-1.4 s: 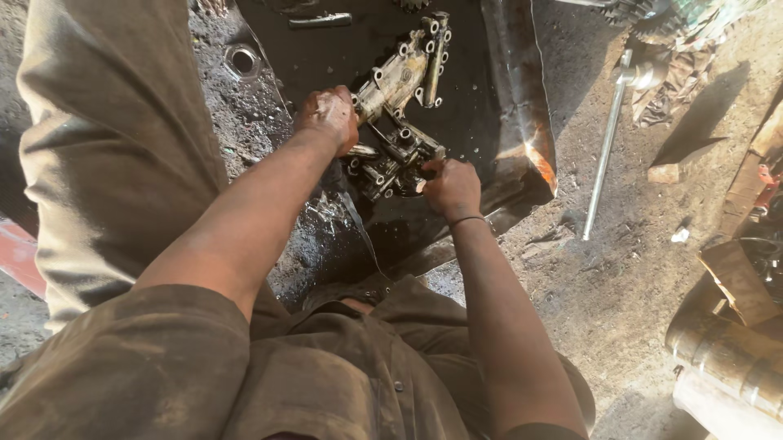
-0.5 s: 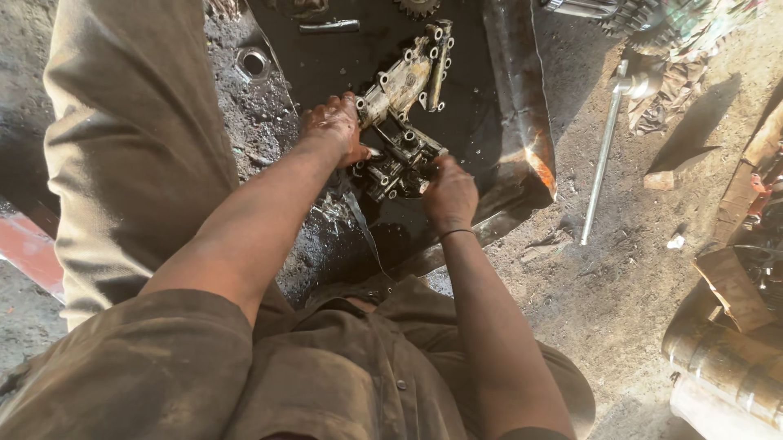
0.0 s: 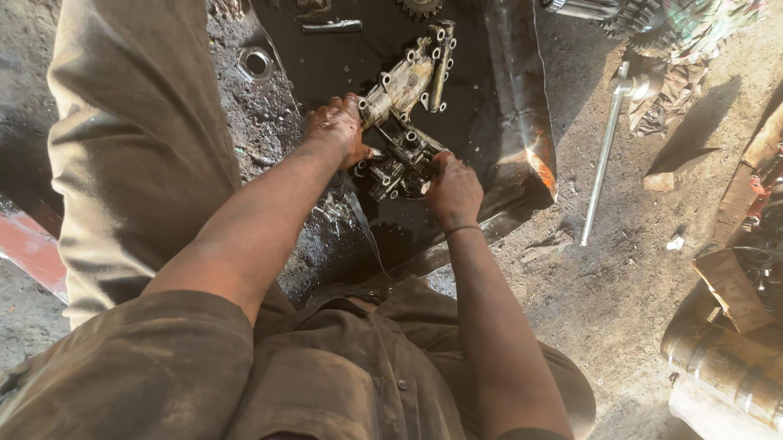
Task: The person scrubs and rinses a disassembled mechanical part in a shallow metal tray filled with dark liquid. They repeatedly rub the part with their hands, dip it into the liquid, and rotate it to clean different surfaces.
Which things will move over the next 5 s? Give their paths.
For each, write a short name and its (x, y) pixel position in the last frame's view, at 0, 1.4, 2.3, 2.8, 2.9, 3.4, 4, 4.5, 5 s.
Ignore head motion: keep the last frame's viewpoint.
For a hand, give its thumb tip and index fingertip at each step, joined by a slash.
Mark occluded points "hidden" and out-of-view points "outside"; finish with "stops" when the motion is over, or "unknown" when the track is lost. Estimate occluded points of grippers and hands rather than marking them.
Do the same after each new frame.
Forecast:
black sandpaper sheet: hidden (417, 182) (416, 179) (460, 169) (452, 164) (471, 159) (449, 173) (428, 165) (424, 149)
left hand: (373, 154)/(345, 94) (359, 142)/(344, 97) (362, 142)/(334, 122) (450, 152)/(446, 166) (441, 169)/(443, 166) (461, 176)/(488, 139) (456, 155)/(456, 159) (425, 156)/(429, 151) (427, 158)/(431, 153)
right hand: (441, 172)/(437, 161) (408, 191)/(418, 180) (409, 185)/(421, 176) (455, 168)/(455, 162) (458, 170)/(457, 165) (475, 170)/(481, 146) (454, 163)/(447, 161) (439, 163)/(439, 172) (435, 154)/(433, 151)

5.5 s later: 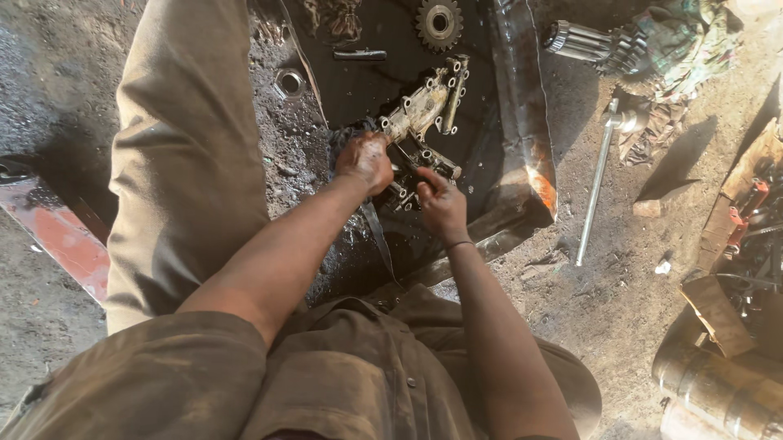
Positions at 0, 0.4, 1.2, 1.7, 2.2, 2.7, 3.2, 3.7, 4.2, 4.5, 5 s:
left hand: (383, 161)/(378, 163) (358, 150)/(348, 143) (380, 162)/(355, 136) (363, 149)/(352, 137) (355, 158)/(353, 140) (357, 161)/(351, 139) (360, 149)/(354, 133) (365, 144)/(350, 132) (365, 150)/(352, 138) (370, 135)/(368, 135) (363, 153)/(355, 134)

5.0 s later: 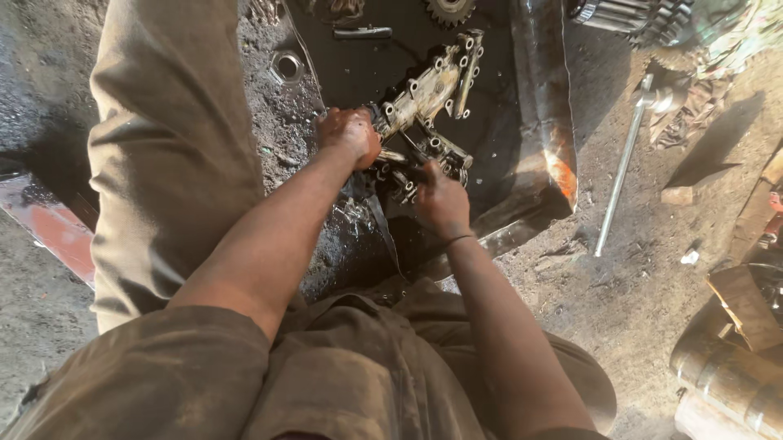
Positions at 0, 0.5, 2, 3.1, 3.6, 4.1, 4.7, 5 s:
black sandpaper sheet: (422, 161) (424, 153) (420, 154) (423, 187) (416, 185) (410, 197) (403, 197) (408, 191)
left hand: (366, 137)/(357, 116) (362, 142)/(352, 134) (355, 137)/(351, 125) (363, 134)/(356, 120) (366, 124)/(349, 124) (371, 132)/(354, 115) stops
right hand: (418, 177)/(422, 158) (424, 170)/(428, 158) (422, 165)/(424, 153) (422, 188)/(429, 177) (409, 192)/(426, 190) (405, 195)/(419, 196) (399, 196)/(415, 203) (403, 190)/(411, 199)

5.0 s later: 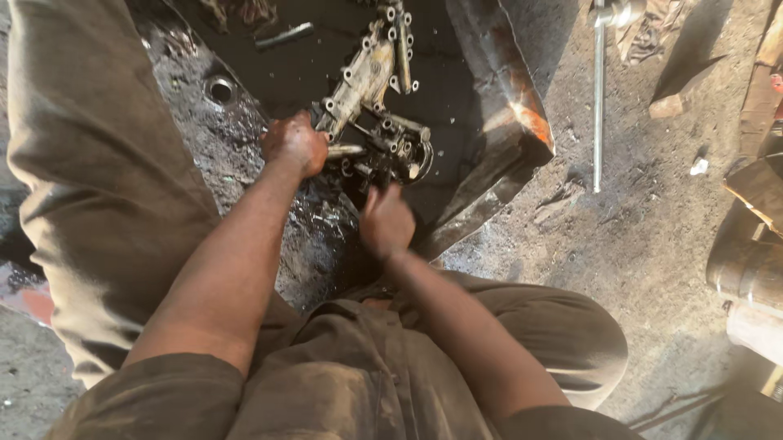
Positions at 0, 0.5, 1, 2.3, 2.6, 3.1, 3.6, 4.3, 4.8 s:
metal engine housing with bolt holes: (369, 105) (372, 103) (379, 101) (402, 98) stops
black sandpaper sheet: (380, 182) (387, 170) (394, 169) (396, 140) (402, 150) (372, 167) (380, 175) (379, 148) (390, 161)
left hand: (326, 132)/(304, 122) (323, 131)/(302, 124) (328, 125)/(298, 97) (393, 162)/(401, 120) (396, 165)/(394, 128) (356, 151)/(360, 146) (380, 159)/(381, 164) (360, 132)/(366, 130) (396, 163)/(387, 149)
right hand: (373, 183)/(387, 189) (375, 179)/(389, 186) (381, 172)/(399, 178) (411, 133)/(411, 141) (423, 138)/(423, 140) (380, 175)/(387, 134) (404, 142)/(408, 129) (407, 139)/(402, 124) (402, 146)/(397, 134)

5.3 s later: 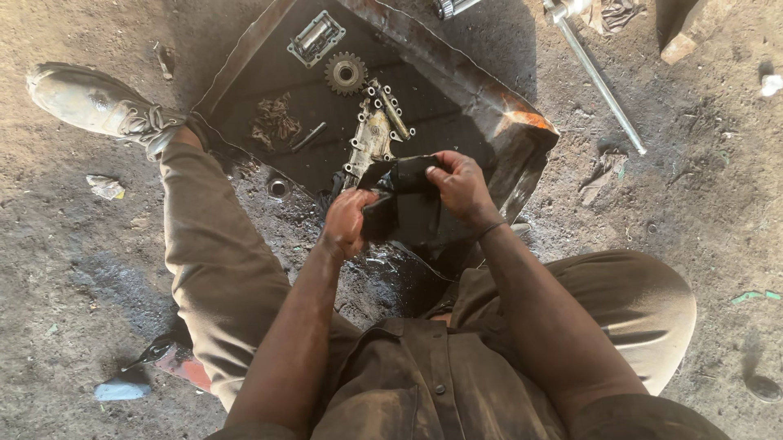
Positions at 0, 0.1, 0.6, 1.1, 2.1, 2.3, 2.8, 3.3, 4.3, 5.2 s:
black sandpaper sheet: (401, 199) (399, 202) (397, 228) (378, 219) (347, 196) (362, 198) (390, 199) (402, 206) (407, 201) (406, 209)
torn black sandpaper piece: hidden hidden hidden hidden (528, 126) (500, 114) (470, 156) stops
left hand: (367, 193)/(377, 195) (368, 198)/(378, 193) (392, 201)/(401, 203) (373, 187)/(382, 191) (339, 178)/(343, 185) (358, 186)/(365, 192) (375, 191)/(375, 192) (390, 200)/(395, 185) (400, 217)/(401, 195) (410, 216)/(409, 215)
right hand: (426, 168)/(419, 165) (430, 175)/(425, 161) (402, 208)/(406, 198) (387, 202)/(394, 202) (575, 104)/(576, 104) (536, 118)/(550, 117) (393, 198)/(400, 197) (402, 192)/(402, 188) (400, 202)/(397, 201) (401, 194)/(403, 196)

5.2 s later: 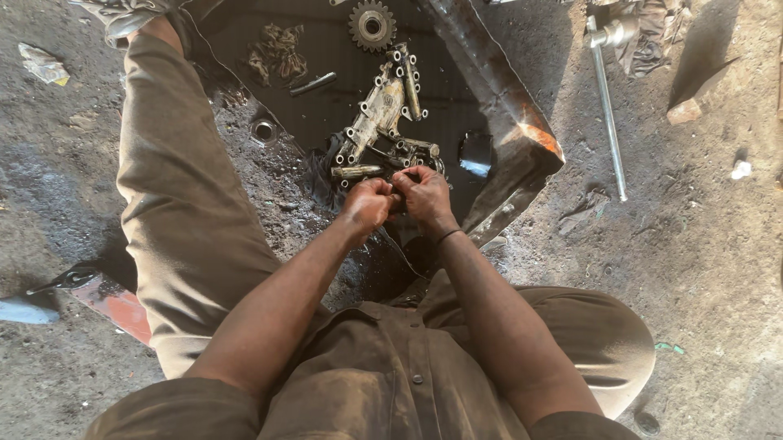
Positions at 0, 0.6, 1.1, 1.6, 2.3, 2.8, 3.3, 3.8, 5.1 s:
metal engine housing with bolt holes: (387, 131) (382, 137) (380, 139) (379, 141) (396, 147) (405, 143) (405, 150) (404, 153) (413, 160)
black sandpaper sheet: (396, 191) (436, 155) hidden hidden hidden hidden hidden hidden hidden
left hand: (399, 198)/(398, 198) (345, 169)/(334, 157) (348, 173)/(328, 167) (360, 171)/(343, 164) (366, 181)/(347, 172) (371, 174)/(350, 165) (372, 176)/(353, 165) (369, 176)/(349, 161) (370, 177)/(356, 162)
right hand: (397, 174)/(397, 176) (435, 154)/(434, 149) (423, 143)/(429, 142) (432, 161)/(439, 157) (441, 171)/(448, 171) (434, 185)/(448, 160) (443, 170)/(450, 182) (452, 176)/(449, 201) (436, 207)/(452, 208)

